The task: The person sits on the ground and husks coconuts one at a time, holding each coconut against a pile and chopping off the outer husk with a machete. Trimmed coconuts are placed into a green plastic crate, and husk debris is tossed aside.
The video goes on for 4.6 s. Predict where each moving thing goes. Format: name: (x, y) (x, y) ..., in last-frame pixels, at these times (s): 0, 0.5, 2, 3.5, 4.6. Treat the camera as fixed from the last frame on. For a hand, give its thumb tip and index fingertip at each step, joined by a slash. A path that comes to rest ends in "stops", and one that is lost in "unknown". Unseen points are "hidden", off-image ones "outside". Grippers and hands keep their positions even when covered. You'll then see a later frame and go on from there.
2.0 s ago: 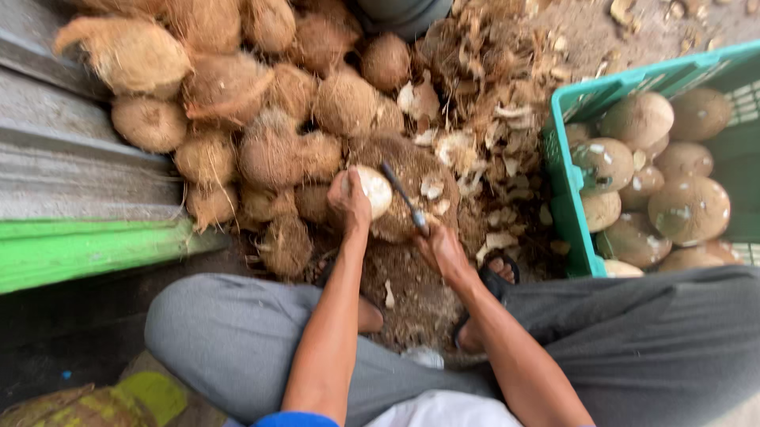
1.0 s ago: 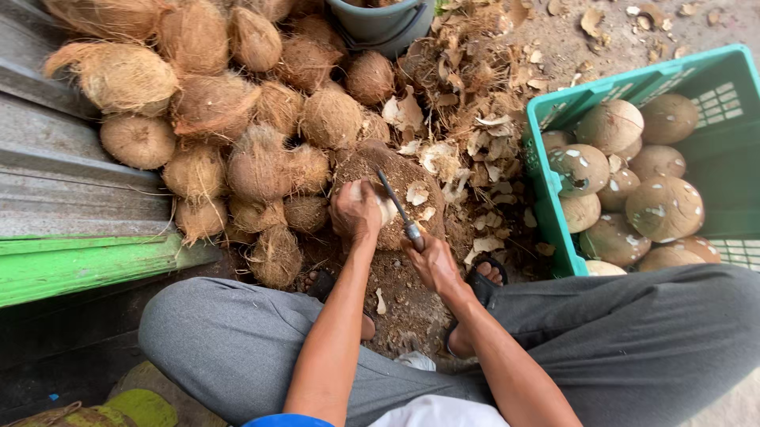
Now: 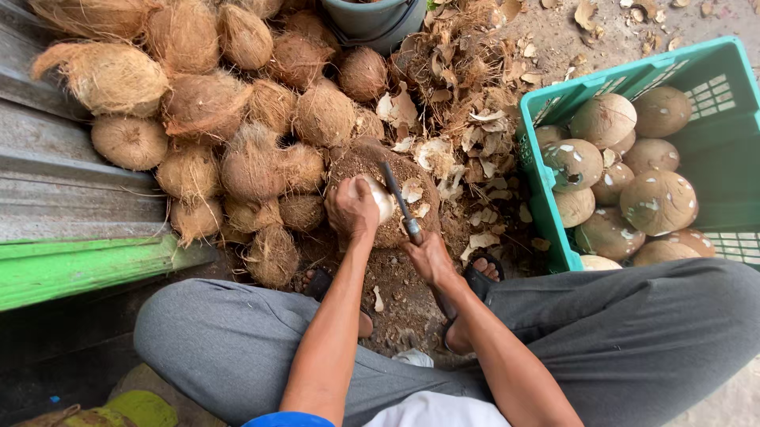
machete: (400, 202) (411, 203) (391, 203) (396, 203) (384, 205)
pale peeled coconut: (366, 203) (368, 203) (354, 206) (351, 200) (352, 199)
left hand: (361, 180)/(353, 182) (357, 182)/(352, 183) (334, 187)/(333, 206) (329, 174)/(339, 189) (334, 179)/(343, 197)
right hand: (399, 242)/(409, 254) (402, 234)/(411, 248) (407, 242)/(405, 245) (398, 240)/(412, 247) (398, 245)/(394, 248)

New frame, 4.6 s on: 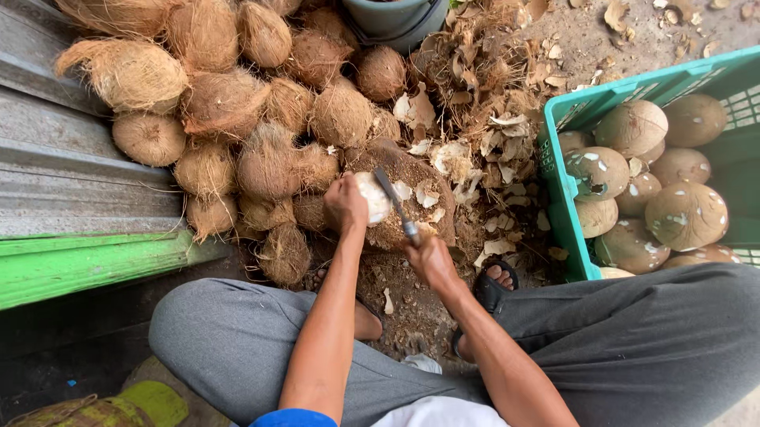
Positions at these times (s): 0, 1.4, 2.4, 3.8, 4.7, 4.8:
machete: (397, 205) (408, 202) (417, 191) (404, 210) (396, 210) (401, 206)
right hand: (409, 246)/(404, 249) (410, 240)/(418, 251) (416, 233)/(430, 247) (401, 247)/(418, 263) (405, 249)/(411, 255) (405, 247)/(408, 248)

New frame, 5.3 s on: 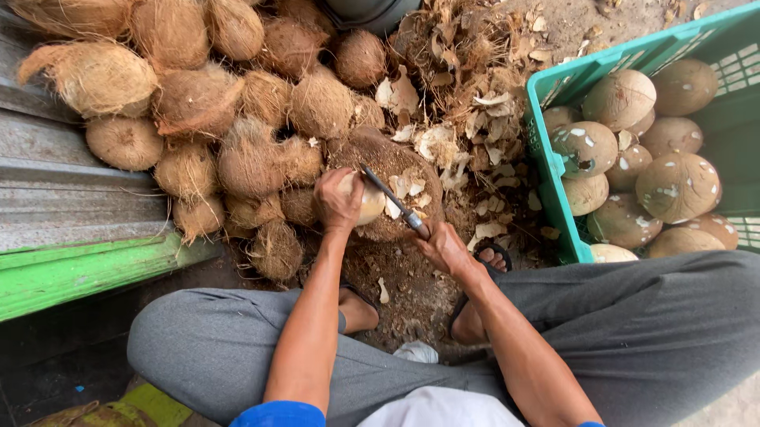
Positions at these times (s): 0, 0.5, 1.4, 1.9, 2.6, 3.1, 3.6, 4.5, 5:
machete: (394, 200) (390, 195) (419, 180) (387, 191) (397, 194) (425, 165) (391, 193) (393, 195) (377, 201)
left hand: (356, 174)/(348, 174) (342, 166)/(341, 176) (361, 173)/(334, 164) (350, 166)/(331, 168) (352, 170)/(343, 166) (360, 171)/(339, 166) (339, 162)/(345, 172) (341, 166)/(343, 177) (337, 168)/(345, 182)
right hand: (410, 236)/(406, 238) (397, 237)/(406, 244) (416, 219)/(427, 235) (392, 235)/(405, 241) (409, 231)/(418, 237) (424, 206)/(432, 219) (397, 230)/(412, 240) (401, 231)/(410, 237) (397, 239)/(406, 237)

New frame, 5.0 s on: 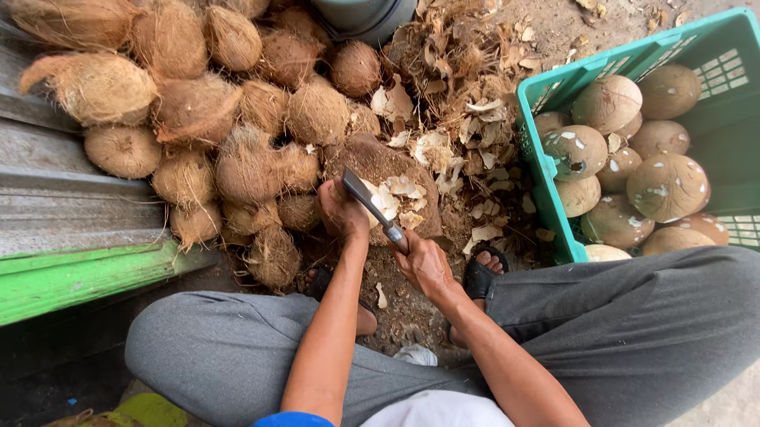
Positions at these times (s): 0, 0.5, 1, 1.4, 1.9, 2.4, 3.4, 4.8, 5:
machete: (374, 210) (384, 204) (388, 200) (386, 195) (399, 199) (392, 203) (395, 185) (368, 216) (377, 214)
pale peeled coconut: (357, 205) (358, 202) (355, 201) (364, 199) (353, 203) (339, 214) stops
left hand: (335, 177)/(343, 191) (341, 175)/(340, 176) (345, 168)/(343, 171) (355, 172)/(356, 184) (357, 183)/(335, 180) (338, 192)/(317, 194) (335, 189)/(327, 184) (311, 188)/(326, 197) (313, 183)/(326, 201)
right hand: (395, 247)/(403, 245) (402, 242)/(403, 239) (401, 235)/(420, 243) (400, 230)/(408, 241) (410, 233)/(426, 245) (414, 236)/(413, 241) (407, 224)/(413, 234) (393, 250)/(402, 247) (402, 239)/(410, 246)

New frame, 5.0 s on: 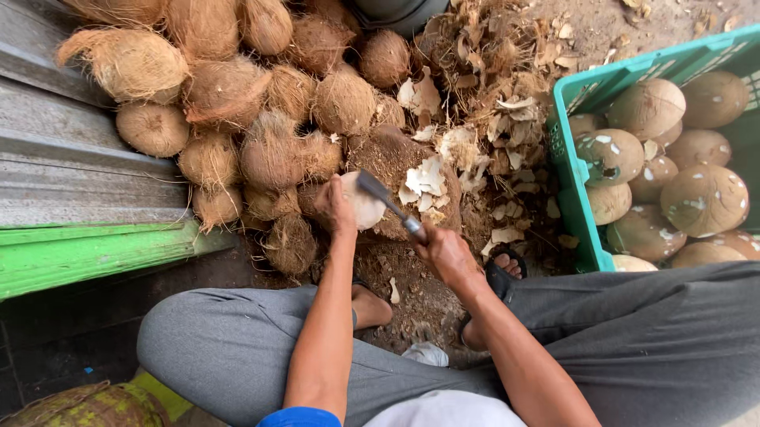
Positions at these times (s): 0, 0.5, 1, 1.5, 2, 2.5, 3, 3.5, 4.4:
machete: (393, 206) (406, 197) (395, 202) (399, 198) (406, 193) (404, 199) (404, 190) (393, 200) (383, 198)
pale peeled coconut: (359, 200) (360, 198) (359, 204) (369, 206) (362, 198) (370, 196) (373, 193) (339, 191) (676, 247)
left hand: (331, 171)/(342, 191) (337, 175)/(348, 190) (358, 178)/(343, 180) (385, 198)/(363, 182) (383, 208)/(336, 171) (393, 212)/(355, 170) (395, 210)/(348, 165) (353, 188)/(315, 170) (535, 221)/(521, 186)
right hand: (417, 233)/(424, 241) (417, 234)/(426, 240) (410, 235)/(417, 237) (406, 231)/(417, 245) (409, 228)/(427, 242) (423, 234)/(427, 241) (423, 225)/(436, 237) (413, 236)/(419, 241) (399, 235)/(407, 239)

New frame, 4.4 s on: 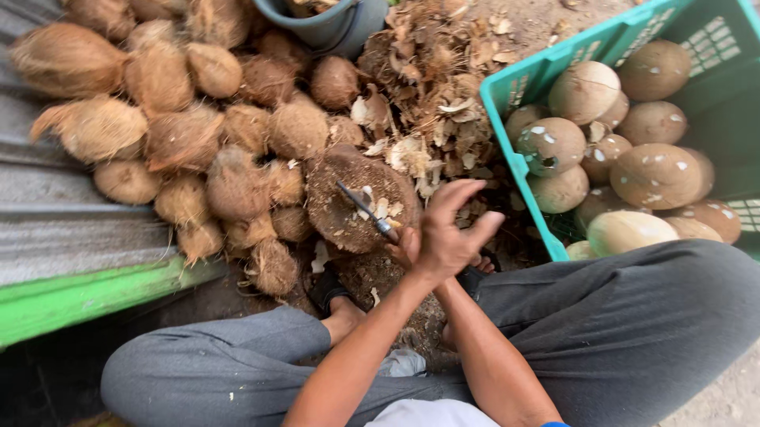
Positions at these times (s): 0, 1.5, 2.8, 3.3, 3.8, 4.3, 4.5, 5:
machete: (367, 211) (377, 217) (405, 158) (420, 136) (479, 106) (493, 112) (412, 171) (420, 171)
hairy brown coconut: (272, 267) (307, 267) (347, 171) (367, 170) (377, 175) (377, 175) (374, 176) (368, 172)
left hand: (496, 218)/(480, 184) (329, 256)/(279, 261) (366, 183)/(314, 158) (378, 202)/(322, 157) (389, 209)/(337, 168) (389, 214)/(338, 169) stops
right hand: (387, 246)/(396, 248) (397, 251)/(412, 261) (407, 198)/(420, 206) (407, 195)/(414, 208) (424, 180)/(428, 200) (425, 177)/(433, 194) (413, 209)/(424, 221) (417, 218)/(429, 230)

